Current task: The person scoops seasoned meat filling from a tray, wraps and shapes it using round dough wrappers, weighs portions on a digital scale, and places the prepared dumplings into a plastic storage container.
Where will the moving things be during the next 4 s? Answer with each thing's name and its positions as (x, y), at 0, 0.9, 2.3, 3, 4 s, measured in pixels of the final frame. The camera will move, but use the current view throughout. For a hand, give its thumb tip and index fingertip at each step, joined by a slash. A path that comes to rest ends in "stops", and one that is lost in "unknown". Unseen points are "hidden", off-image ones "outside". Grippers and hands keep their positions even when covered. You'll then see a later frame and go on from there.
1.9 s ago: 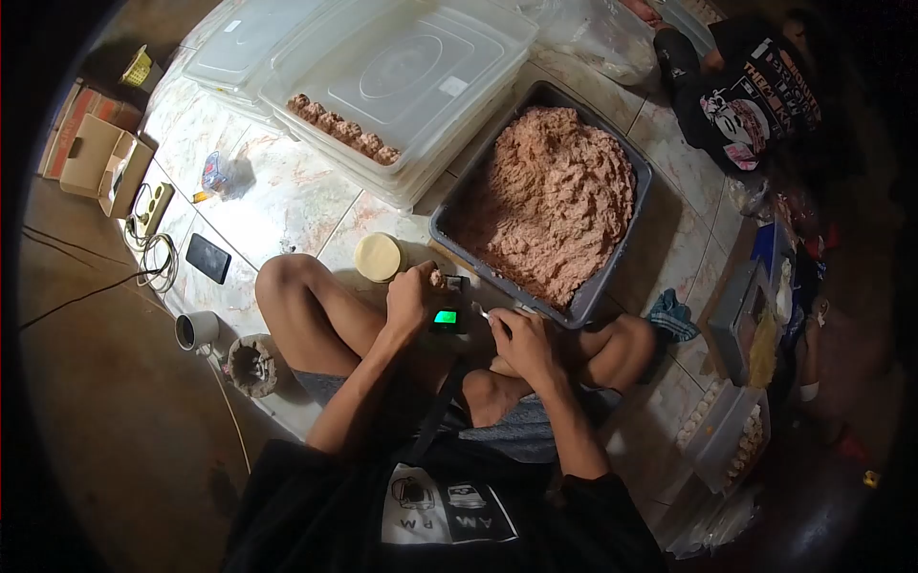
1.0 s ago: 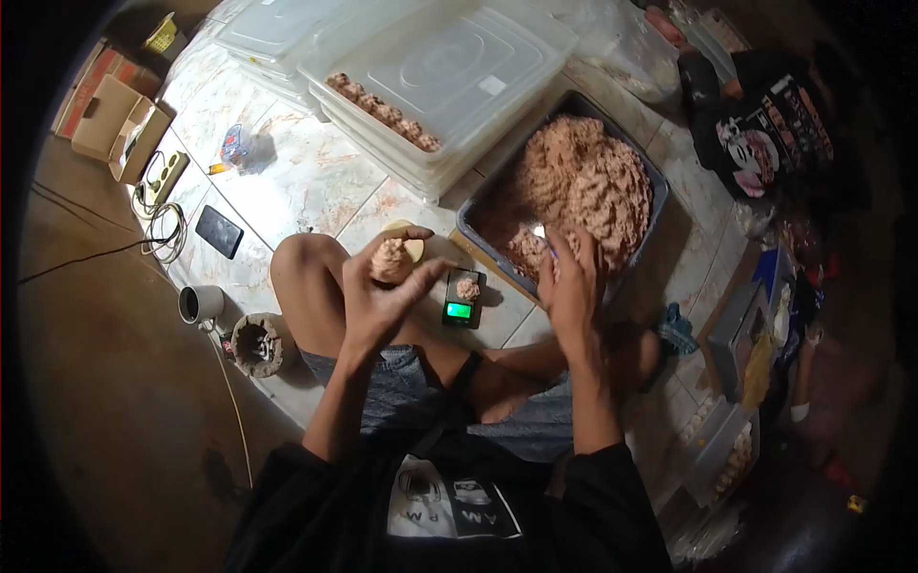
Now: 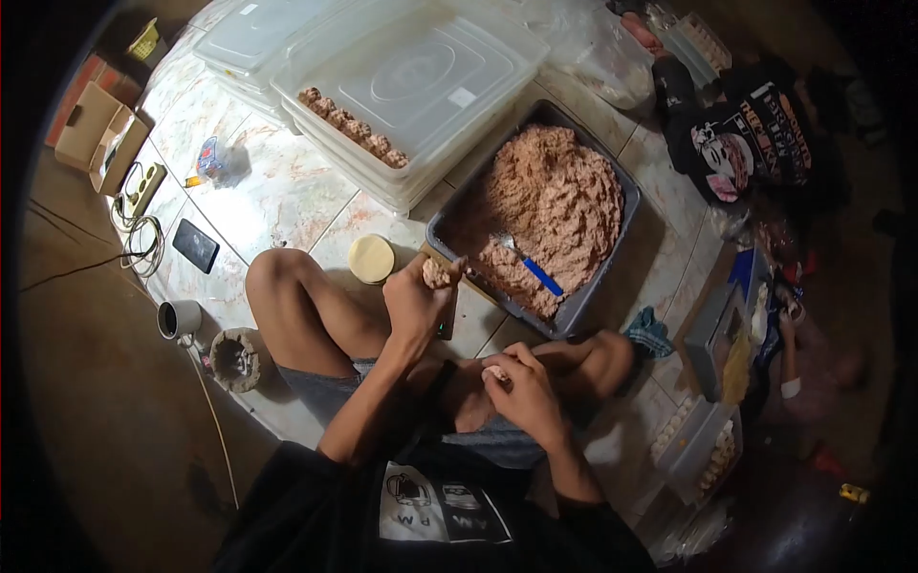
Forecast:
blue-handled fork: (531, 265) (531, 265) (531, 265) hidden (612, 289)
meat dumpling: (495, 374) (340, 63) (299, 88) stops
meat dumpling: (436, 272) (359, 298) (407, 145) stops
round wrapper with meat filling: (370, 258) (370, 258) (380, 256) (344, 250) (387, 303)
left hand: (461, 262)/(436, 272) (394, 285)/(375, 289) (390, 260)/(370, 246) (354, 238)/(352, 226) (378, 284)/(397, 273)
right hand: (487, 375)/(489, 363) (316, 63)/(346, 67) (367, 122)/(400, 124) (520, 257)/(526, 255) (583, 300)/(585, 301)

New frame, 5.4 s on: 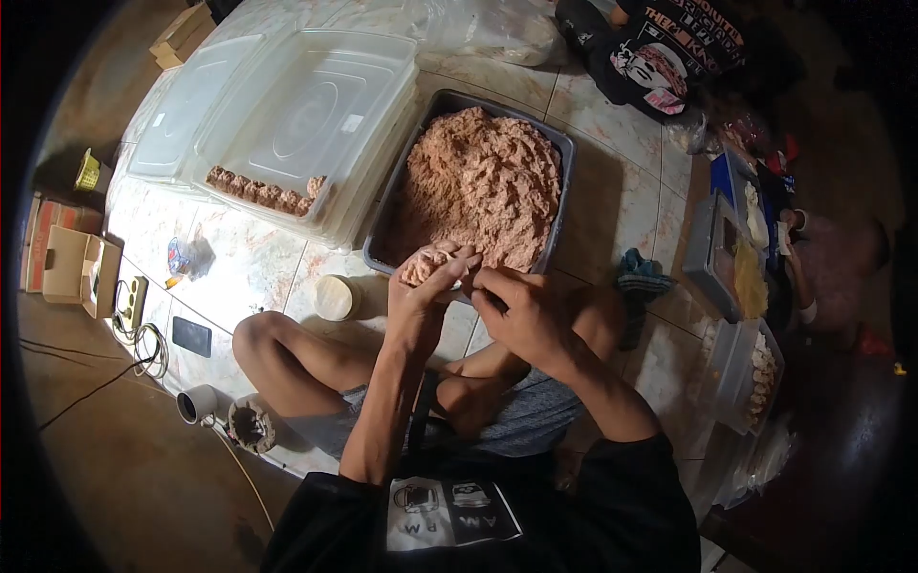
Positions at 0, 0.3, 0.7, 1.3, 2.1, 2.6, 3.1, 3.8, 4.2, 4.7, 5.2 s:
blue-handled fork: (470, 281) (511, 264) (466, 265) (417, 301) (418, 315) (416, 289) (445, 256) (403, 299) (465, 270) (419, 307) (411, 311)
round wrapper with meat filling: (423, 268) (344, 281) (356, 322) (390, 288) (404, 300) (427, 325) (405, 325) (392, 306) (370, 307) (369, 301) (369, 315)
left hand: (445, 258)/(452, 245) (356, 258)/(354, 260) (324, 304)/(358, 292) (333, 275)/(391, 258) (350, 277)/(415, 273) (376, 289)/(414, 272) (438, 332)/(428, 319) (416, 314)/(405, 297) (401, 300)/(381, 286) (414, 312)/(391, 299) (407, 317)/(362, 269)
right hand: (475, 294)/(472, 283) (522, 265)/(518, 263) (474, 266)/(474, 266) (444, 310)/(441, 304) (447, 318)/(449, 313) (419, 299)/(436, 296) (457, 256)/(459, 253) (443, 302)/(436, 291) (493, 275)/(495, 268) (468, 309)/(470, 312) (471, 329)/(466, 324)

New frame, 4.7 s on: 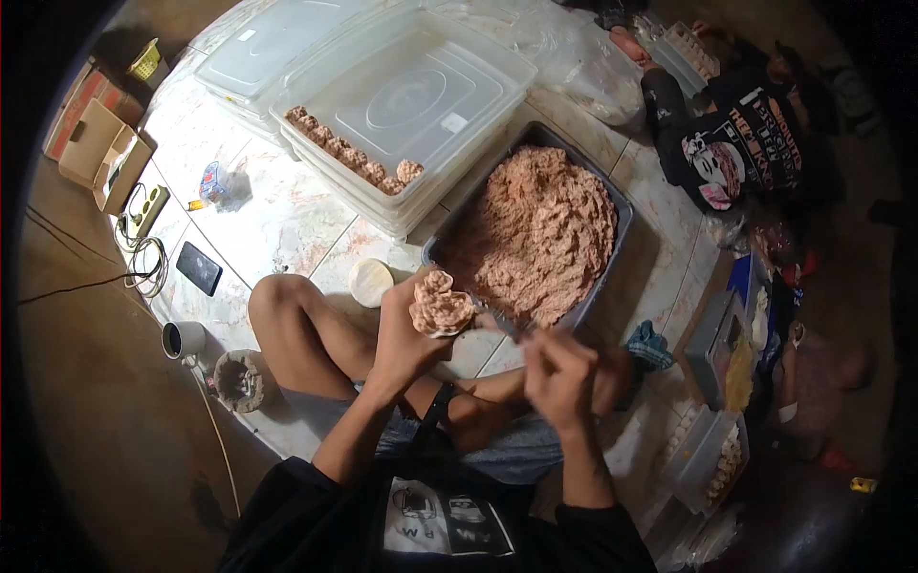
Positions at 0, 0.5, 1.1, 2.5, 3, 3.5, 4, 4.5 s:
blue-handled fork: (514, 331) (512, 334) (523, 345) (499, 351) (539, 344) (506, 359) (553, 333) (561, 280)
round wrapper with meat filling: (440, 305) (444, 320) (456, 330) hidden (456, 300) (467, 331) (426, 314) (406, 324)
left hand: (482, 329)/(462, 310) (481, 334)/(453, 274) (500, 346)/(471, 320) (485, 320)/(472, 310) (499, 296)/(460, 299) (484, 345)/(476, 321) (453, 305)/(432, 308) (444, 319)/(414, 331)
right hand: (529, 341)/(530, 344) (530, 359)/(527, 354) (527, 367)/(528, 371) (503, 348)/(515, 362) (560, 337)/(564, 352) (516, 353)/(532, 366) (561, 332)/(567, 343) (546, 285)/(548, 287)

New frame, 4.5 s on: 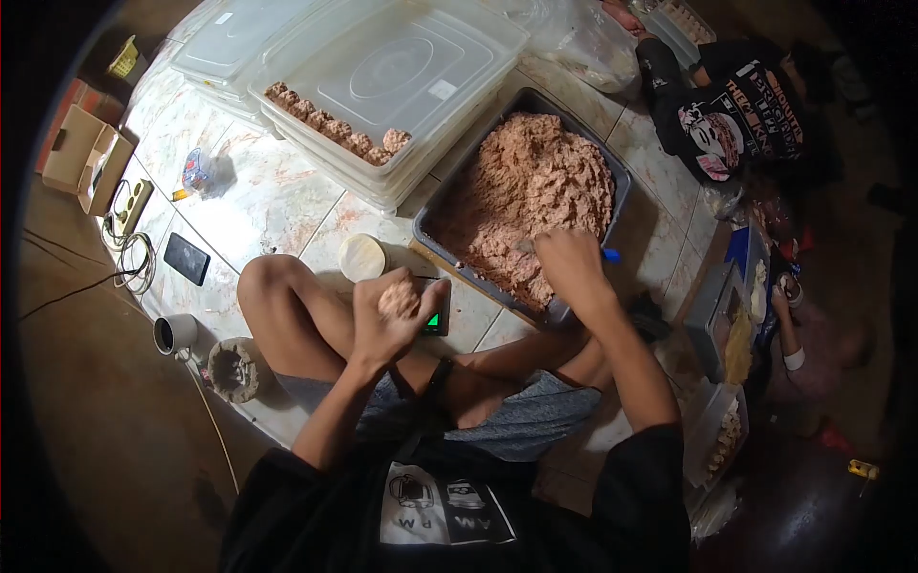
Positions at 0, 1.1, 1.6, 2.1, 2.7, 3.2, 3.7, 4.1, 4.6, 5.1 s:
blue-handled fork: (559, 249) (562, 294) (557, 282) (532, 289) (551, 290) (522, 311) (582, 267) (560, 264) (494, 295) (486, 299)
round wrapper with meat filling: (399, 301) (435, 294) stops
round wrapper with meat filling: (361, 258) (361, 258) (363, 253) (458, 261) (463, 262) (474, 280) (476, 282) (484, 282) (469, 275) (454, 280)
left hand: (439, 293)/(407, 307) (436, 301)/(430, 269) (375, 259)/(368, 255) (432, 230)/(468, 238) (444, 228)/(471, 232) (479, 292)/(484, 261) (481, 296)/(489, 255) (482, 299)/(490, 242) (424, 250)/(475, 237) (405, 248)/(468, 237)
right hand: (544, 254)/(546, 257) (529, 282)/(538, 287) (539, 265)/(547, 273) (533, 286)/(536, 284) (560, 289)/(560, 286) (529, 312)/(531, 314) (578, 275)/(582, 274) (562, 267)/(564, 269) (501, 308)/(507, 312) (489, 305)/(496, 305)

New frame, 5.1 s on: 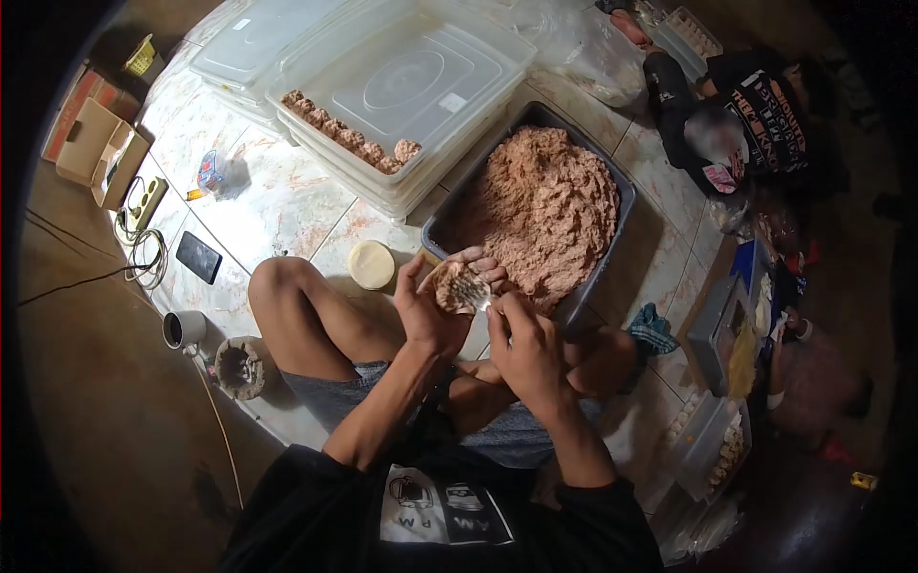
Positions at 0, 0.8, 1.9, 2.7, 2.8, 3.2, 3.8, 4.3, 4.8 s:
blue-handled fork: (489, 305) (477, 322) (504, 304) (512, 293) (534, 275) (492, 332) (504, 341) (515, 349) (508, 355)
round wrapper with meat filling: (459, 286) (442, 294) (449, 283) (469, 332) (464, 311) (470, 303) (458, 286) (472, 341) (469, 314)
left hand: (413, 254)/(474, 245) (385, 262)/(451, 275) (402, 251)/(455, 262) (486, 339)/(495, 310) (484, 331)/(483, 300) (502, 313)/(466, 290) (527, 342)/(477, 274) (496, 349)/(484, 321) (517, 346)/(487, 303)
right hand: (492, 310)/(499, 311) (483, 328)/(488, 324) (503, 314)/(514, 315) (493, 305)/(501, 304) (525, 274)/(534, 273) (491, 334)/(490, 328) (537, 350)/(534, 343) (518, 353)/(514, 343) (508, 359)/(509, 351)

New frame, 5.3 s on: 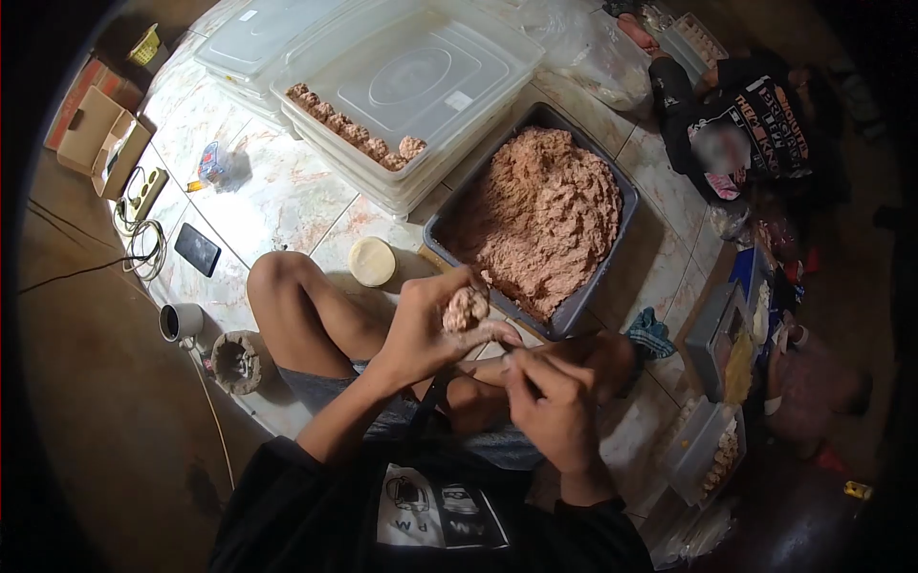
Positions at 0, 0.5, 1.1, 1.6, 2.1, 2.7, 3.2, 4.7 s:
blue-handled fork: (506, 348) (512, 344) (573, 309) (527, 276) (543, 286) stops
round wrapper with meat filling: (435, 293) (435, 293) (435, 293) (435, 293) (432, 293) (426, 133) stops
round wrapper with meat filling: (465, 308) (473, 317) (421, 254) (399, 261) (343, 300) (362, 321) (402, 291) (441, 293)
left hand: (505, 340)/(481, 294) (487, 327)/(474, 308) (470, 261)/(446, 265) (439, 270)/(408, 276) (383, 276)/(361, 274) (406, 299)/(379, 302) (450, 305)/(424, 272) (405, 254)/(399, 247)
right hand: (521, 360)/(520, 356) (512, 345)/(523, 353) (579, 312)/(581, 319) (517, 266)/(520, 251) (427, 294)/(424, 282) (385, 100)/(419, 119) (466, 261)/(443, 199) (448, 317)/(430, 290)

